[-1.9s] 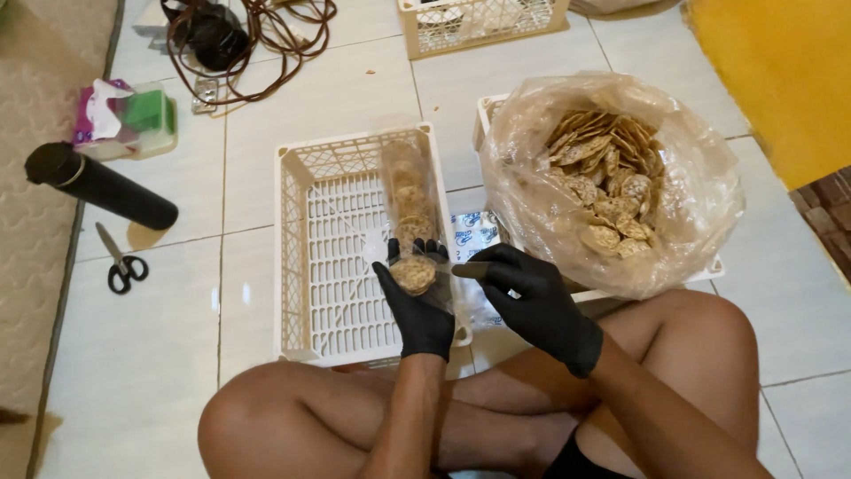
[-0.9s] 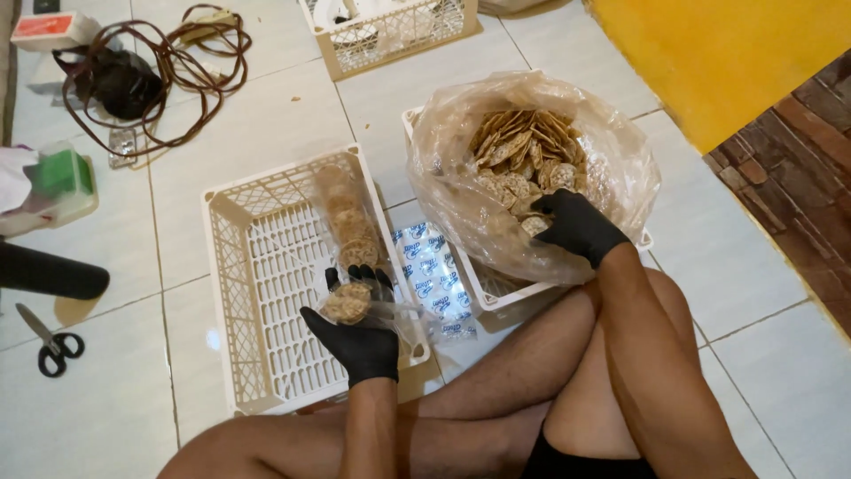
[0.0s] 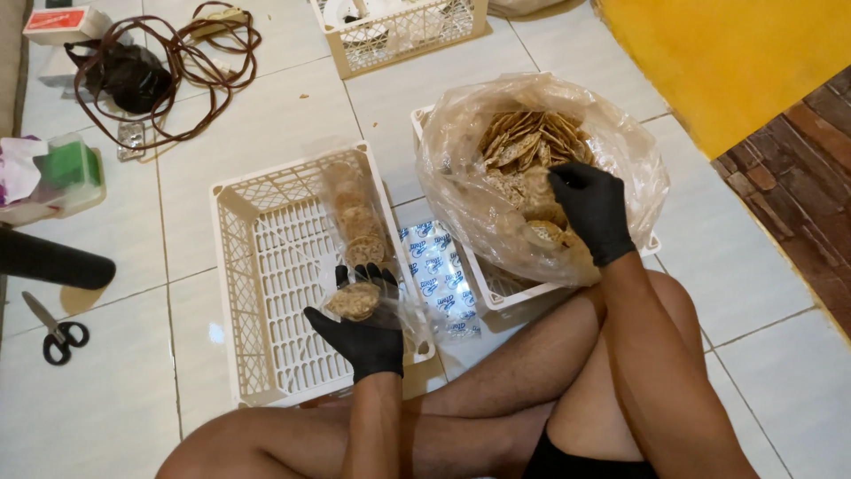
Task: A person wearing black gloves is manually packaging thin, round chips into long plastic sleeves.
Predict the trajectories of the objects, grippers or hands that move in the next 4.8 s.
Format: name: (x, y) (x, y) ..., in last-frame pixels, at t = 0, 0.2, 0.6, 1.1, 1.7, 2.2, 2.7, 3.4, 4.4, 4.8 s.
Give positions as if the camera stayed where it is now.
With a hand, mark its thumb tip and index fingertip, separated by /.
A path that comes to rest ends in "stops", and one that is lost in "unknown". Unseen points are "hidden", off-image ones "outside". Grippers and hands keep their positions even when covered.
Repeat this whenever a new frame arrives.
clear plastic sleeve of chips: (375, 309) (376, 309) (369, 301) (361, 298) (388, 300) (399, 299) (405, 293) (402, 298) (358, 298) (372, 303)
thin round chip: (537, 184) (534, 182) (501, 241) (413, 284) (389, 292) (379, 293) hidden hidden hidden hidden
left hand: (303, 304)/(340, 271) (309, 307)/(345, 278) (295, 303)/(329, 281) (290, 307)/(319, 285) (331, 289)/(349, 278) (347, 287)/(363, 276) (353, 282)/(382, 261) (351, 277)/(386, 258) (288, 284)/(308, 261) (310, 274)/(330, 258)
right hand: (547, 178)/(547, 173) (550, 179)/(554, 166) (509, 240)/(508, 222) (431, 287)/(428, 275) (405, 291)/(413, 288) (407, 299)/(412, 302) (417, 286)/(412, 286) (431, 287)/(418, 280) (391, 317)/(384, 313) (387, 339)/(377, 334)

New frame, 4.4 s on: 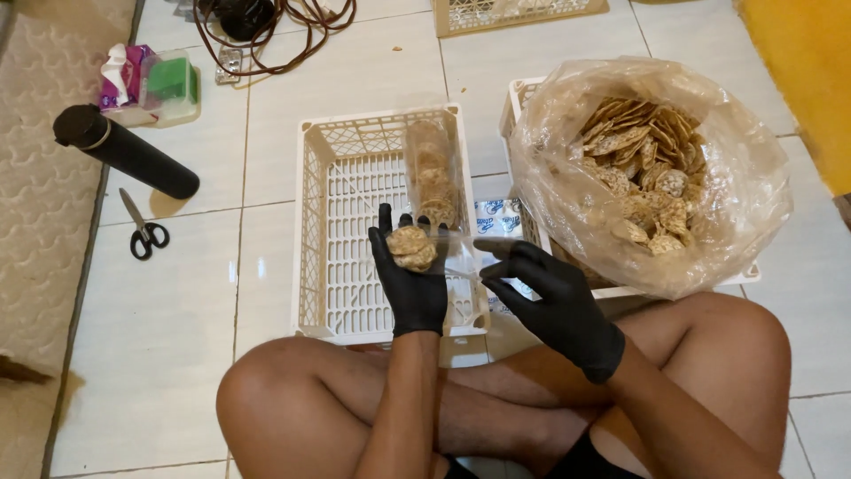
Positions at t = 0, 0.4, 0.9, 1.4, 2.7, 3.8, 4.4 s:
clear plastic sleeve of chips: (436, 254) (449, 262) (453, 263) (459, 267) (459, 265) (439, 257) (448, 269)
left hand: (367, 226)/(385, 209) (390, 221)/(408, 210) (392, 224)/(413, 212) (402, 225)/(443, 216) (403, 225)/(433, 218) (384, 226)/(418, 222) (402, 222)/(444, 216)
right hand: (474, 279)/(471, 272) (469, 299)/(459, 292) (468, 305)/(442, 270) (467, 326)/(443, 277) (491, 309)/(480, 291) (544, 272)/(528, 241) (647, 211)/(648, 198)

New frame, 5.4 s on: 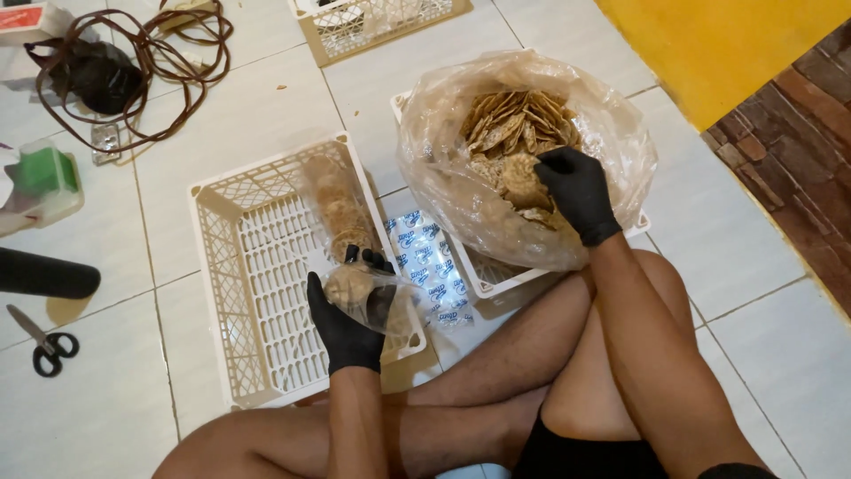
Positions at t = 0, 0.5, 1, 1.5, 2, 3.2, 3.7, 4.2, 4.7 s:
clear plastic sleeve of chips: (371, 297) (366, 290) (374, 290) (363, 299) (364, 296) (360, 301) stops
thin round chip: (521, 178) (503, 195) (382, 305) (366, 309) (367, 303) (368, 304) (359, 307) stops
left hand: (308, 273)/(355, 253) (292, 273)/(334, 289) (302, 277)/(348, 259) (290, 271)/(343, 242) (286, 274)/(339, 248) (296, 282)/(332, 266) (289, 273)/(333, 252) (287, 275)/(328, 256) (283, 276)/(329, 254)
right hand: (536, 168)/(538, 155) (527, 192)/(536, 181) (408, 304)/(396, 314) (382, 316)/(383, 318) (386, 309)/(394, 315) (530, 151)/(524, 148) (521, 175)/(531, 167) (519, 165)/(524, 157) (548, 152)/(550, 136)

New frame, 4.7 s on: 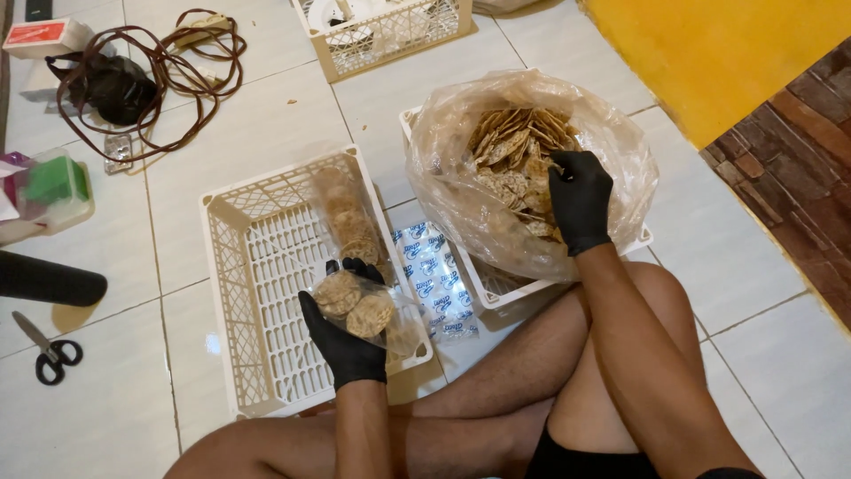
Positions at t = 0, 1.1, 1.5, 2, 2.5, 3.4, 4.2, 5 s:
thin round chip: (547, 165) (510, 197) (452, 282) (392, 308) (382, 309) (383, 308) (376, 317) (374, 318)
left hand: (294, 285)/(339, 264) (300, 295)/(333, 266) (284, 311)/(312, 280) (271, 311)/(306, 275) (293, 292)/(329, 260) (313, 285)/(357, 263) stops
right hand: (553, 169)/(554, 153) (516, 203)/(513, 196) (459, 290)/(462, 273) (411, 314)/(404, 310) (407, 318)/(385, 321) (411, 315)/(404, 304) (557, 182)/(550, 165) (533, 200)/(536, 200)

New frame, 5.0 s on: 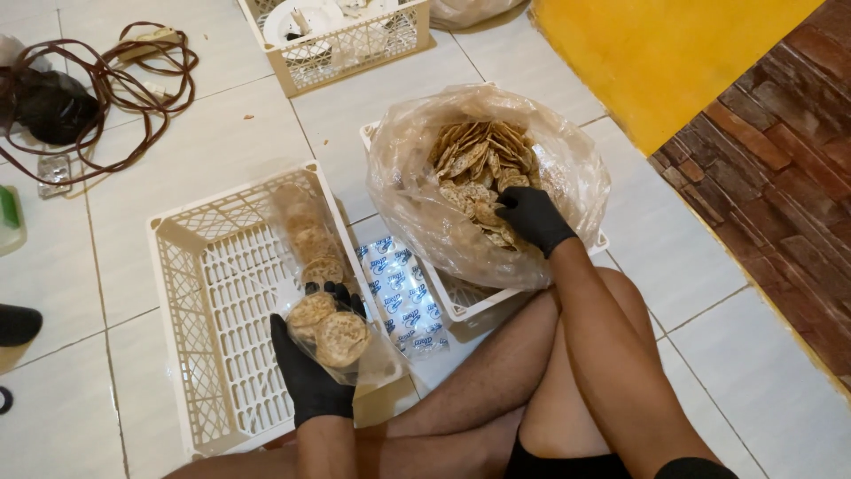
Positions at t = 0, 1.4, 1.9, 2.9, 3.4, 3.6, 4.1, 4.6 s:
clear plastic sleeve of chips: (339, 337) (290, 336) (276, 340) (275, 340) (304, 335) (315, 332) (334, 327) (332, 321)
thin round chip: (342, 338) (299, 333) (285, 338) (287, 339) (313, 329) hidden hidden hidden
thin round chip: (489, 213) (391, 357) (395, 353) (361, 340) (348, 337) (350, 335) (347, 327) (346, 318)
left hand: (275, 315)/(318, 285) (180, 352)/(231, 297) (153, 349)/(208, 302) (157, 352)/(198, 302) (198, 356)/(236, 297) (206, 344)/(245, 291) (236, 339)/(282, 287) (246, 306)/(303, 270)
right hand: (497, 210)/(501, 209) (400, 338)/(378, 300) (403, 327)/(380, 308) (377, 319)/(371, 295) (377, 320)/(368, 293) (372, 318)/(372, 291) (384, 328)/(371, 288) (368, 319)/(354, 307)

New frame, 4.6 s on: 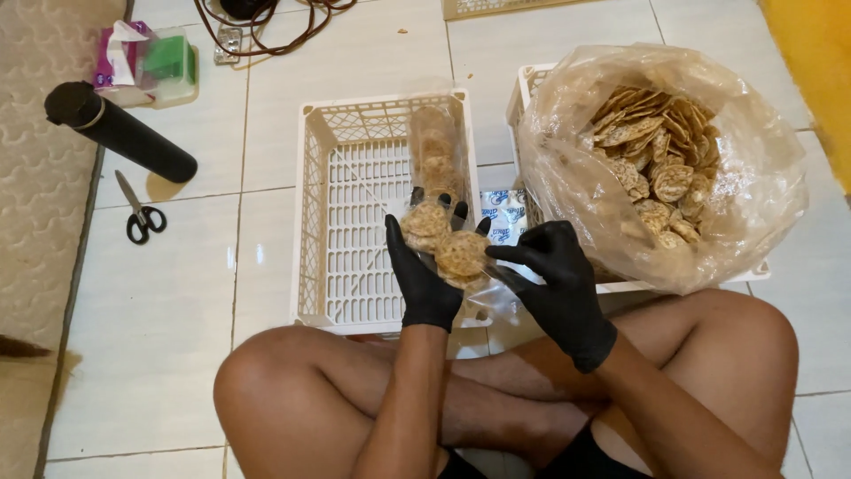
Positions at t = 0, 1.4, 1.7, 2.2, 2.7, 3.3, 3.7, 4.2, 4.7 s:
clear plastic sleeve of chips: (455, 253) (453, 266) (454, 265) (457, 267) (457, 266) (433, 256) (421, 254) (434, 258) (456, 261)
thin round chip: hidden hidden hidden hidden (659, 183) (562, 236) (491, 269) (479, 271) (473, 266)
left hand: (381, 212)/(434, 196) (411, 226)/(436, 203) (410, 226)/(435, 201) (412, 225)/(438, 205) (412, 224)/(448, 210) (365, 237)/(398, 215) (351, 243)/(386, 219) (370, 235)/(403, 212) (404, 225)/(432, 215)
right hand: (494, 263)/(488, 246) (682, 209)/(679, 191) (723, 199)/(721, 174) (709, 182)/(706, 177) (679, 165)/(678, 168) (576, 226)/(597, 211) (504, 275)/(516, 273) (494, 282)/(499, 289) (492, 277)/(495, 283)

